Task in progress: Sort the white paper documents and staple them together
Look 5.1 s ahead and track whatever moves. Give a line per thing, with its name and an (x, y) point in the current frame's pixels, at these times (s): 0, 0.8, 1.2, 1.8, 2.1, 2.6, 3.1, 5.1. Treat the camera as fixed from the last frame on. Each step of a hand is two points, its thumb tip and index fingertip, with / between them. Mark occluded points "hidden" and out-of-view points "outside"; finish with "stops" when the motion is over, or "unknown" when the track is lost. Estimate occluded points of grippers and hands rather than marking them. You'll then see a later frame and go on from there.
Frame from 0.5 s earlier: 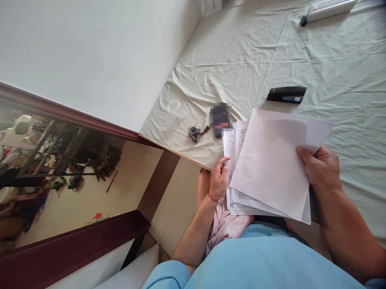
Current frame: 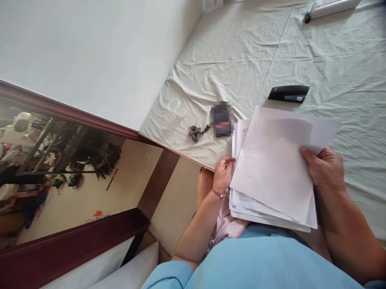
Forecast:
right hand: (299, 149)/(302, 143) (299, 148)/(302, 142) (299, 149)/(302, 142) (297, 149)/(301, 143) (297, 149)/(300, 143) (295, 150)/(297, 146) (295, 149)/(298, 144) (294, 150)/(295, 149)

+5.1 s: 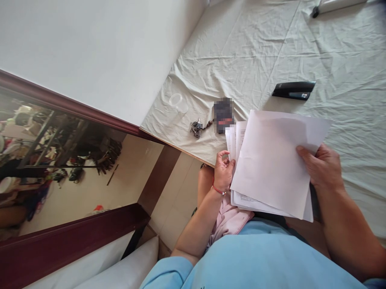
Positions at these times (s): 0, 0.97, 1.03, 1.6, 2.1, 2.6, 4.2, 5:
stack of white paper documents: (272, 165) (285, 161) (288, 160) (289, 159) (285, 159) (274, 164) (282, 158) (283, 158)
left hand: (238, 158)/(228, 154) (238, 161)/(236, 159) (238, 161)/(236, 159) (238, 161)/(237, 161) (238, 161)/(237, 161) (236, 161)/(237, 159) (237, 159)/(227, 148) (239, 159)/(236, 153)
right hand: (297, 148)/(298, 146) (309, 145)/(312, 139) (310, 145)/(313, 139) (312, 145)/(315, 142) (306, 146)/(310, 142) (297, 148)/(298, 145) (315, 144)/(317, 138) (311, 145)/(315, 138)

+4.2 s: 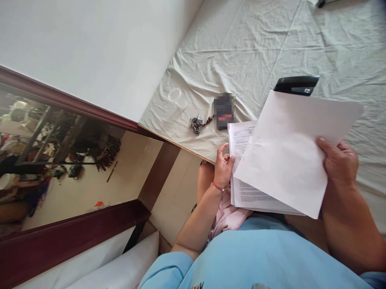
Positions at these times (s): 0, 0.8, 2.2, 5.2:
stack of white paper documents: (283, 154) (284, 154) (276, 162) (274, 162)
left hand: (237, 155)/(227, 144) (239, 155)/(236, 150) (238, 155)/(237, 152) (236, 155)/(219, 140)
right hand: (317, 140)/(319, 134) (313, 141)/(317, 134) (296, 145)/(296, 142) (304, 145)/(304, 145)

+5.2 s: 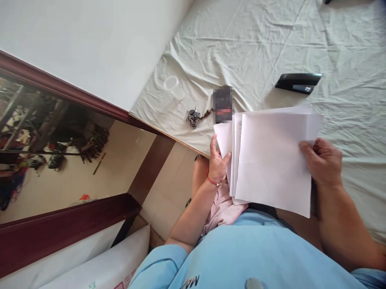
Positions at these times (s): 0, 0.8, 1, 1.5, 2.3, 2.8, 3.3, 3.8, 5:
stack of white paper documents: (270, 159) (271, 160) (271, 159) (271, 160) (271, 161) (275, 153) (275, 154) (275, 154) (284, 152)
left hand: (233, 151)/(217, 135) (237, 152)/(233, 152) (236, 151)/(231, 155) (234, 149)/(231, 153) (236, 152)/(232, 153) (231, 148)/(230, 146) (232, 148)/(229, 148) (231, 148)/(229, 148) (231, 148)/(227, 144)
right hand: (300, 144)/(300, 144) (299, 145)/(299, 146) (300, 144)/(302, 148) (300, 145)/(301, 147) (301, 145)/(302, 146) (311, 143)/(313, 143) (310, 143)/(312, 144) (310, 143)/(312, 144) (321, 143)/(322, 138)

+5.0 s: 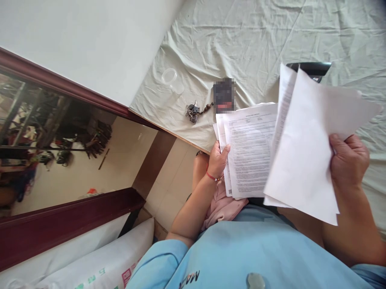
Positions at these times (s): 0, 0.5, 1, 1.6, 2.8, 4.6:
stack of white paper documents: (286, 148) (273, 152) (273, 158) (286, 141) (276, 155) (264, 154)
left hand: (231, 143)/(228, 140) (233, 144)/(229, 140) (233, 145)/(228, 141) (230, 142)/(228, 142) (233, 150)/(231, 143) (213, 143)/(222, 142)
right hand: (327, 138)/(328, 133) (310, 140)/(315, 143) unknown

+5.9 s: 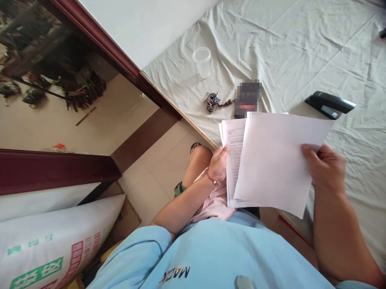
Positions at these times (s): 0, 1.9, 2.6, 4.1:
stack of white paper documents: (271, 162) (300, 122) (267, 163) (273, 198)
right hand: (302, 147)/(300, 147) (308, 144)/(305, 137) (291, 156)/(283, 161) unknown

